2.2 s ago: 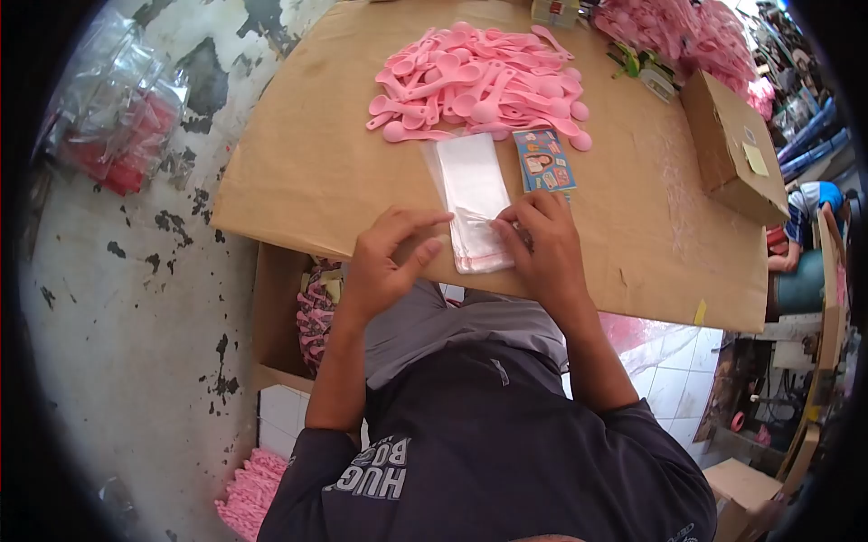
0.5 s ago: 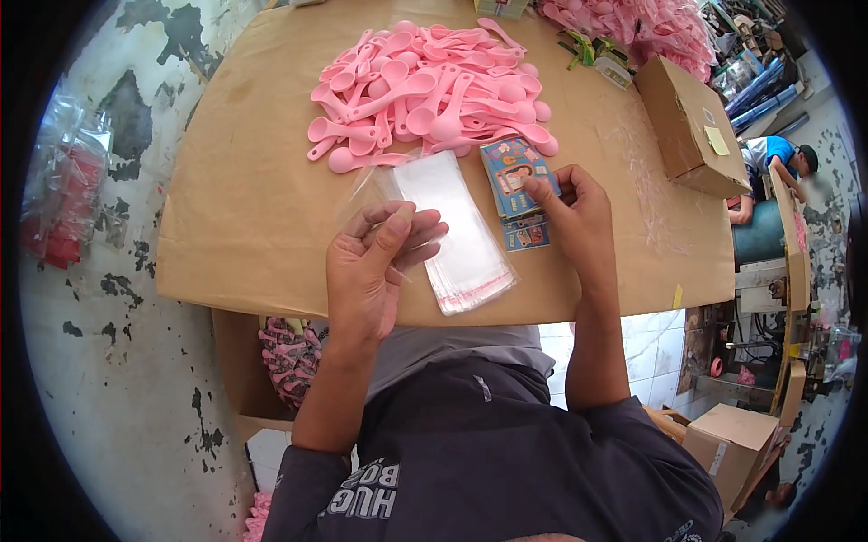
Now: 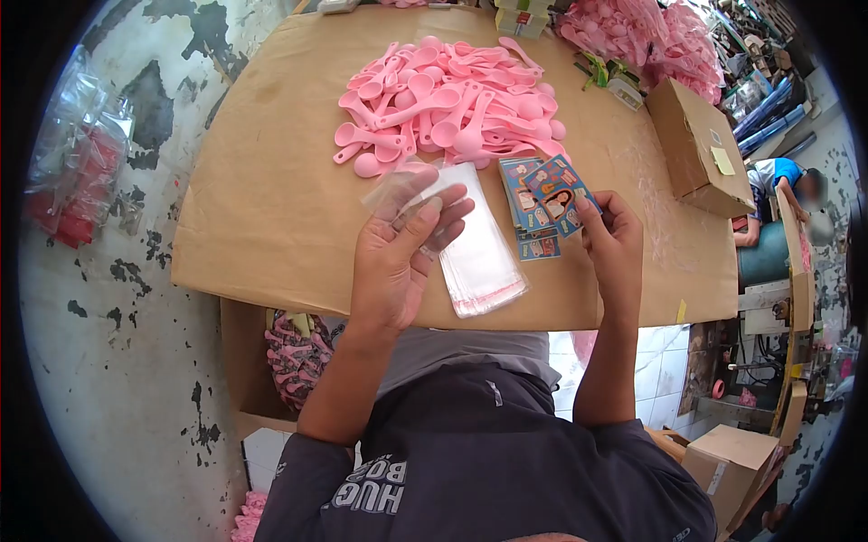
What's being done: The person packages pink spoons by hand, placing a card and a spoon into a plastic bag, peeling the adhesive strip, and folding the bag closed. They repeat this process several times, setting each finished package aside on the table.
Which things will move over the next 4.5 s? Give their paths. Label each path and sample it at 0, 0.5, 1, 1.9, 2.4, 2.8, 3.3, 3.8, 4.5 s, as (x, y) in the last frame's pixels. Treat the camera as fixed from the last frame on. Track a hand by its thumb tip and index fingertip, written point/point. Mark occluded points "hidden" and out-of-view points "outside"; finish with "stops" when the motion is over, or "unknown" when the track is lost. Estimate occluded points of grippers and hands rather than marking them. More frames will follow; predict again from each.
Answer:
clear plastic bag: (410, 210) (410, 196) (429, 205) (427, 196) (444, 206) (445, 213) (449, 227) (456, 228) (444, 204)
blue picture card: (560, 195) (496, 226) (496, 220) (496, 233) (485, 239) (477, 250) (479, 245) (464, 230) (450, 210)
left hand: (423, 188)/(434, 178) (403, 183)/(421, 159) (437, 200)/(452, 168) (416, 179)/(445, 151) (444, 186)/(467, 159) (446, 187)/(472, 157) (437, 196)/(471, 171) (466, 209)/(501, 191) (477, 221)/(476, 181)
right hand: (580, 196)/(579, 206) (525, 233)/(522, 225) (522, 227)/(517, 222) (523, 240)/(518, 237) (519, 238)/(513, 235) (505, 248)/(499, 248) (514, 237)/(505, 239) (504, 227)/(495, 227) (499, 224)/(493, 214)

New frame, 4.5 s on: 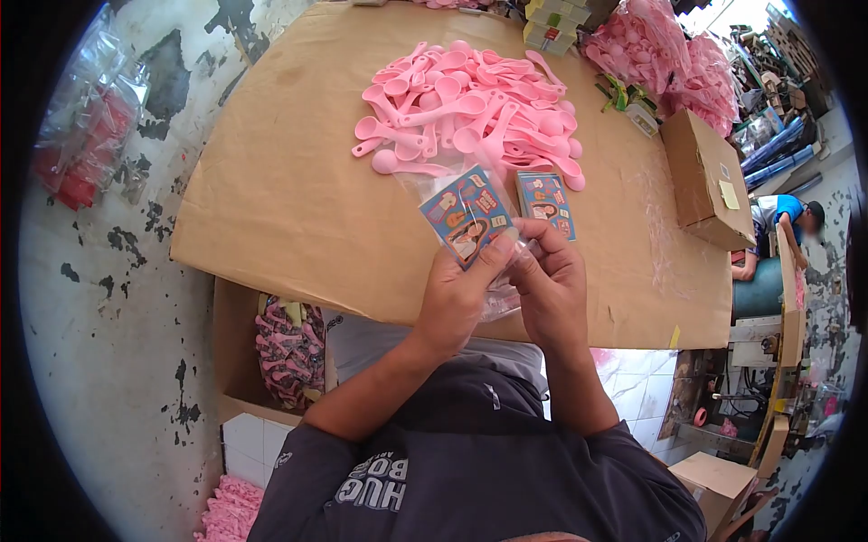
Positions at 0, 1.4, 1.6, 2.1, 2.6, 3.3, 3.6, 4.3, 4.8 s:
clear plastic bag: (464, 210) (357, 227) (365, 229) (337, 227) (358, 204) (395, 212) (399, 224) (471, 281) (460, 247)
blue picture card: (468, 217) (351, 221) (361, 220) (330, 218) (357, 202) (396, 203) (394, 219) (470, 288) (455, 234)
pink plastic spoon: hidden hidden hidden hidden (470, 264) (461, 252) (484, 255) (460, 264) (445, 213)
left hand: (496, 230)/(497, 191) (328, 166)/(349, 146) (328, 170)/(356, 147) (281, 180)/(317, 143) (301, 173)/(344, 127) (363, 179)/(406, 136) (358, 179)/(387, 144) (462, 245)/(502, 205) (449, 182)/(493, 169)
right hand: (516, 236)/(510, 225) (505, 265)/(487, 251) (542, 132)/(518, 112) (535, 122)/(527, 109) (506, 283)/(497, 268) (517, 273)/(512, 253) (536, 273)/(537, 258) (512, 313)/(544, 286) (552, 301)/(549, 282)

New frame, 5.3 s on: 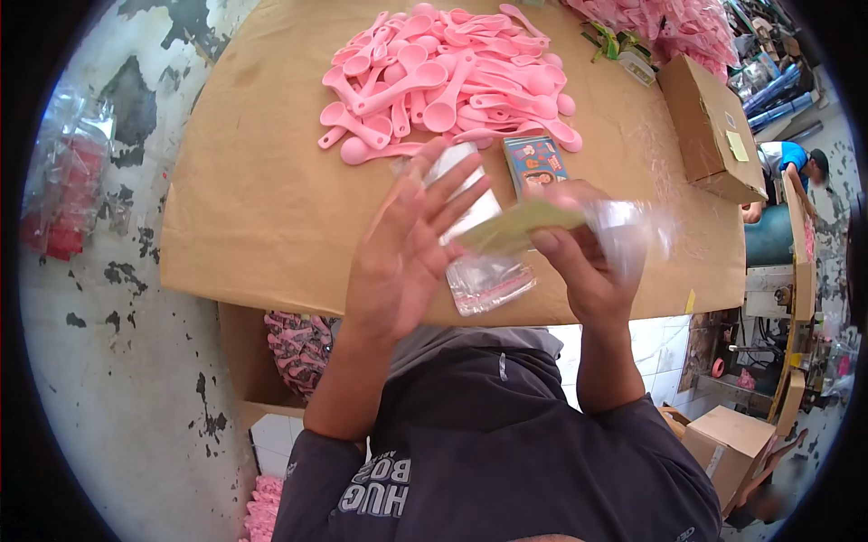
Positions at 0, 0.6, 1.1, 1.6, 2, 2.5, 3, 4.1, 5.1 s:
clear plastic bag: (556, 224) (469, 236) (492, 254) (473, 260) (474, 249) (488, 251) (486, 260) (276, 194) (276, 194)
blue picture card: (518, 226) (471, 257) (490, 272) (473, 261) (472, 250) (486, 256) (486, 260) (281, 198) (281, 198)
clear plastic bag: hidden hidden hidden hidden hidden hidden hidden (471, 234) (404, 228)
blue picture card: hidden hidden hidden hidden hidden hidden hidden (542, 173) (558, 162)
left hand: (410, 175)/(450, 144) (481, 228)/(463, 160) (510, 266)/(511, 180) (481, 233)/(481, 211) (483, 227)/(482, 200) (464, 215)/(471, 189) (456, 238)/(453, 219) (332, 223)/(344, 210) (419, 210)/(426, 202)
right hand: (537, 234)/(548, 171) (518, 201)/(527, 171) (536, 195)/(543, 178) (621, 207)/(624, 198) (521, 224)/(512, 204) (534, 211)/(521, 200) (516, 236)/(519, 217) (505, 246)/(509, 243) (570, 174)/(576, 178)

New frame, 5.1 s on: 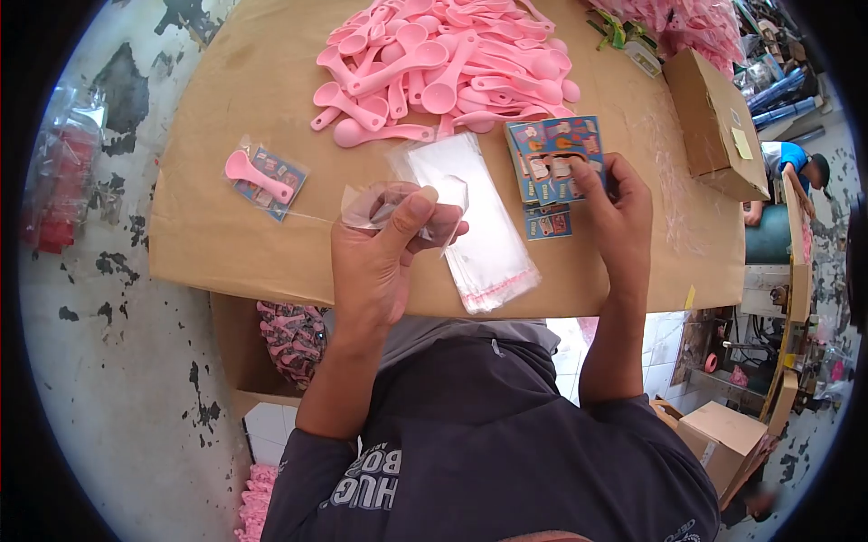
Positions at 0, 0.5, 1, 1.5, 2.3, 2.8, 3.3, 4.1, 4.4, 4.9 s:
clear plastic bag: (400, 214) (417, 209) (428, 205) (446, 212) (433, 232) (364, 206) (337, 248) (285, 202) (320, 185) (415, 209)
blue picture card: (563, 149) (496, 210) (476, 219) (454, 212) (437, 232) (358, 197) (325, 236) (280, 197) (311, 182) (390, 190)
pink plastic spoon: hidden hidden hidden hidden hidden hidden hidden (519, 162) (464, 220) (400, 204)
left hand: (417, 194)/(424, 186) (427, 192)/(431, 175) (457, 206)/(451, 176) (480, 216)/(467, 151) (457, 224)/(441, 122) (354, 165)/(357, 119) (305, 209)/(314, 169) (226, 192)/(254, 137) (249, 181)/(282, 118) (318, 172)/(369, 110)
right hand: (575, 162)/(580, 166) (510, 222)/(506, 212) (518, 233)/(516, 207) (496, 223)/(494, 207) (478, 246)/(511, 237) (475, 272)/(485, 257) (400, 76)/(372, 56) (589, 140)/(597, 133) (536, 211)/(543, 207) (480, 251)/(498, 228)

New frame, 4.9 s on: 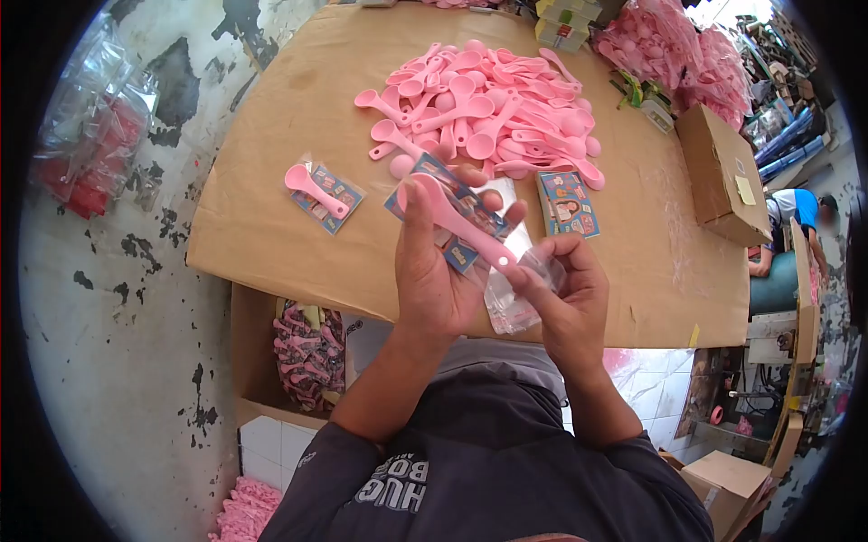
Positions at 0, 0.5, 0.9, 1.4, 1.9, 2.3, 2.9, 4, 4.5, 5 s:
clear plastic bag: (468, 230) (469, 232) (522, 275) (537, 267) (541, 285) (551, 293) (517, 268) (533, 261) (541, 273) (544, 283)
blue picture card: (450, 213) (459, 216) (519, 254) (531, 279) (533, 295) (547, 300) (514, 269) (530, 263) (537, 276) (542, 282)
pink plastic spoon: (458, 224) (448, 200) (516, 248) hidden hidden hidden hidden hidden hidden hidden
left hand: (398, 188)/(439, 147) (447, 168)/(480, 147) (502, 198)/(538, 184) (532, 245)/(536, 212) (538, 269)/(541, 201) (546, 284)/(552, 213) (503, 235)/(515, 219) (509, 226)/(507, 197) (505, 236)/(511, 217) (501, 261)/(499, 231)
right hand: (516, 271)/(530, 254) (525, 281)/(552, 233) (534, 262)/(523, 247) (538, 267)/(555, 231) (568, 222)/(579, 198) (606, 208)/(610, 195) (606, 236)/(587, 240) (553, 234)/(545, 218) (568, 237)/(555, 222) (574, 258)/(562, 253)

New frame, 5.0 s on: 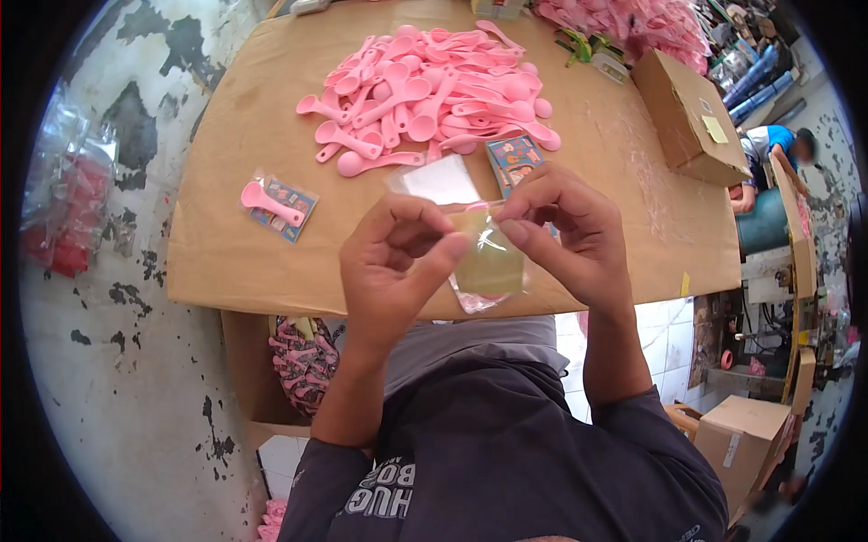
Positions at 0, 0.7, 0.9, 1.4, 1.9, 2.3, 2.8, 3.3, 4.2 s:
clear plastic bag: (487, 253) (286, 203) (284, 196) (276, 191) stops
blue picture card: (487, 253) (289, 203) (289, 201) (280, 196) stops
pink plastic spoon: hidden (280, 204) (275, 182) (270, 190) stops
clear plastic bag: hidden (449, 227) (453, 229) (444, 221) (444, 225) (541, 134) (416, 257) (403, 250) (443, 240)
blue picture card: hidden (520, 169) (520, 169) (520, 169) (520, 169) (520, 169) (520, 169) (533, 163) (474, 244)
left hand: (447, 239)/(438, 208) (281, 204)/(261, 167) (322, 240)/(306, 191) (446, 244)/(444, 228) (459, 260)/(452, 251) (461, 257)/(452, 239) (426, 238)/(441, 213) (403, 227)/(413, 217) (440, 217)/(443, 196)
right hand: (523, 222)/(508, 219) (473, 286)/(481, 249) (482, 267)/(488, 248) (486, 228)/(489, 221) (491, 236)/(495, 228) (564, 173)/(569, 160) (508, 225)/(511, 210) (547, 169)/(551, 176) (502, 241)/(497, 225)

